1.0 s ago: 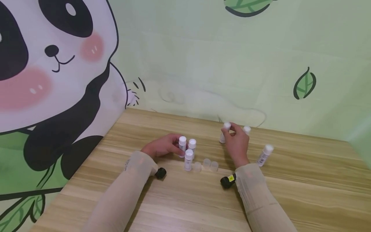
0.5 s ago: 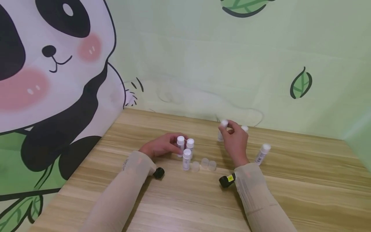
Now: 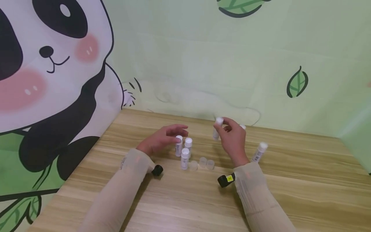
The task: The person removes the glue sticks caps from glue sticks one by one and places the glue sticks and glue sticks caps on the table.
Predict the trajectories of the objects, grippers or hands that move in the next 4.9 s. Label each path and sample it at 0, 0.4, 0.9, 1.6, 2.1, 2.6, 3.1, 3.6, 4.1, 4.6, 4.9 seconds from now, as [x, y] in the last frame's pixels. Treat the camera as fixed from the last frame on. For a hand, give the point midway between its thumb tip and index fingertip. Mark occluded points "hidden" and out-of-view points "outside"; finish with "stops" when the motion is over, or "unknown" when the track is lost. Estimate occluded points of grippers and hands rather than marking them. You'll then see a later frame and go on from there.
white glue stick: [217, 129] [211, 129] [202, 131] [202, 134] [204, 136] [205, 140] [204, 141] [204, 141] [202, 142] [193, 131] [186, 121]
translucent glue stick cap: [219, 121] [213, 120] [205, 121] [203, 122] [206, 125] [207, 128] [207, 128] [206, 128] [213, 122] [216, 119] [216, 118]
left hand: [183, 132] [185, 124] [195, 125] [204, 132] [206, 135] [207, 141] [206, 144] [205, 144] [203, 143] [196, 132] [190, 124]
right hand: [212, 121] [206, 121] [199, 122] [198, 124] [198, 125] [198, 129] [198, 130] [198, 131] [204, 121] [207, 118] [207, 118]

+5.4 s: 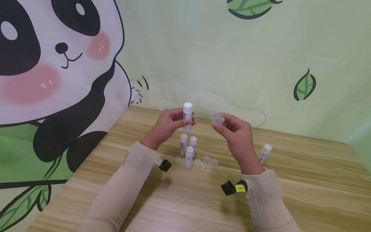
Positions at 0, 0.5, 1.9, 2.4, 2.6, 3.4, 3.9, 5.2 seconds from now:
white glue stick: [187, 117] [184, 117] [181, 125] [178, 126] [178, 128] [184, 138] stops
translucent glue stick cap: [219, 120] [216, 122] [210, 142] [210, 146] [210, 147] [210, 152] stops
left hand: [191, 118] [187, 118] [184, 126] [181, 126] [181, 129] [186, 140] stops
right hand: [210, 120] [208, 123] [204, 141] [205, 144] [205, 145] [205, 149] [205, 150] [210, 140]

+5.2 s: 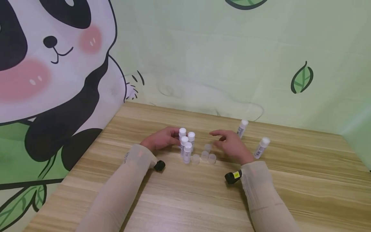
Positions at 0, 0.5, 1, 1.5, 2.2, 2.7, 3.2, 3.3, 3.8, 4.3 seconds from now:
white glue stick: [242, 130] [242, 130] [242, 130] [242, 128] [240, 127] [236, 128] [232, 125] [230, 124] [226, 122] [220, 121]
translucent glue stick cap: [245, 123] [245, 123] [245, 123] [244, 123] [242, 122] [239, 120] [235, 117] [234, 116] [230, 113] [225, 111]
left hand: [184, 138] [185, 139] [184, 139] [184, 139] [184, 140] [184, 140] [184, 138] [183, 137] [181, 125] [187, 116]
right hand: [207, 136] [223, 118] [235, 118] [237, 121] [234, 121] [231, 119] [227, 115] [225, 115] [221, 111] [215, 110]

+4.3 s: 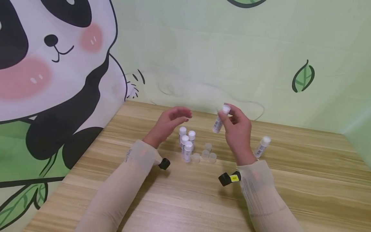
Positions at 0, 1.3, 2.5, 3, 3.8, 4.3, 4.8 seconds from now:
white glue stick: [221, 120] [206, 124] [208, 130] [208, 130] [208, 131] stops
translucent glue stick cap: [225, 110] [209, 115] [211, 119] [211, 119] [211, 120] [211, 119] [212, 116]
left hand: [187, 115] [208, 126] [210, 132] [209, 133] [209, 137] [208, 137] [206, 135]
right hand: [216, 109] [201, 114] [202, 120] [203, 120] [203, 122] [203, 121] [205, 116]

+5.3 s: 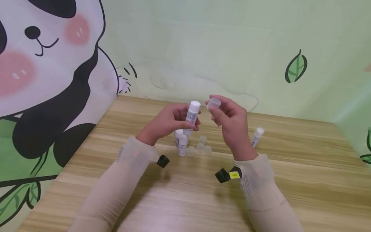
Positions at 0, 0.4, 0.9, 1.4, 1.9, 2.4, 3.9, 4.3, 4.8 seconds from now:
white glue stick: [191, 117] [182, 109] [171, 105] [169, 108] [169, 113] [170, 120] [175, 125] stops
translucent glue stick cap: [214, 104] [213, 104] [211, 109] [209, 116] [209, 124] [210, 132] [208, 138] stops
left hand: [195, 120] [186, 112] [176, 106] [174, 109] [173, 114] [174, 120] [179, 128] stops
right hand: [206, 103] [205, 104] [204, 109] [203, 115] [204, 124] [205, 131] [203, 137] stops

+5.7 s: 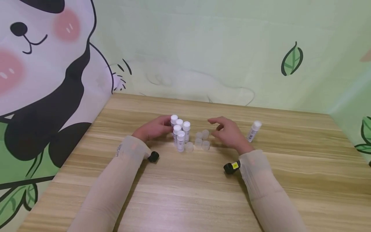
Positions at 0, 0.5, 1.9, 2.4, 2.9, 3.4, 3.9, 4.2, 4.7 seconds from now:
white glue stick: [253, 131] hidden [253, 132] [253, 132] [249, 129] [244, 128] [238, 127] [233, 128] [225, 129]
translucent glue stick cap: [257, 124] hidden [258, 124] [257, 125] [254, 121] [249, 119] [243, 118] [238, 118] [229, 118]
left hand: [178, 126] [178, 127] [178, 126] [179, 127] [178, 126] [177, 122] [179, 112] [184, 112] [191, 114]
right hand: [206, 125] [225, 117] [248, 123] [247, 124] [243, 122] [238, 120] [233, 119] [229, 120] [221, 120]

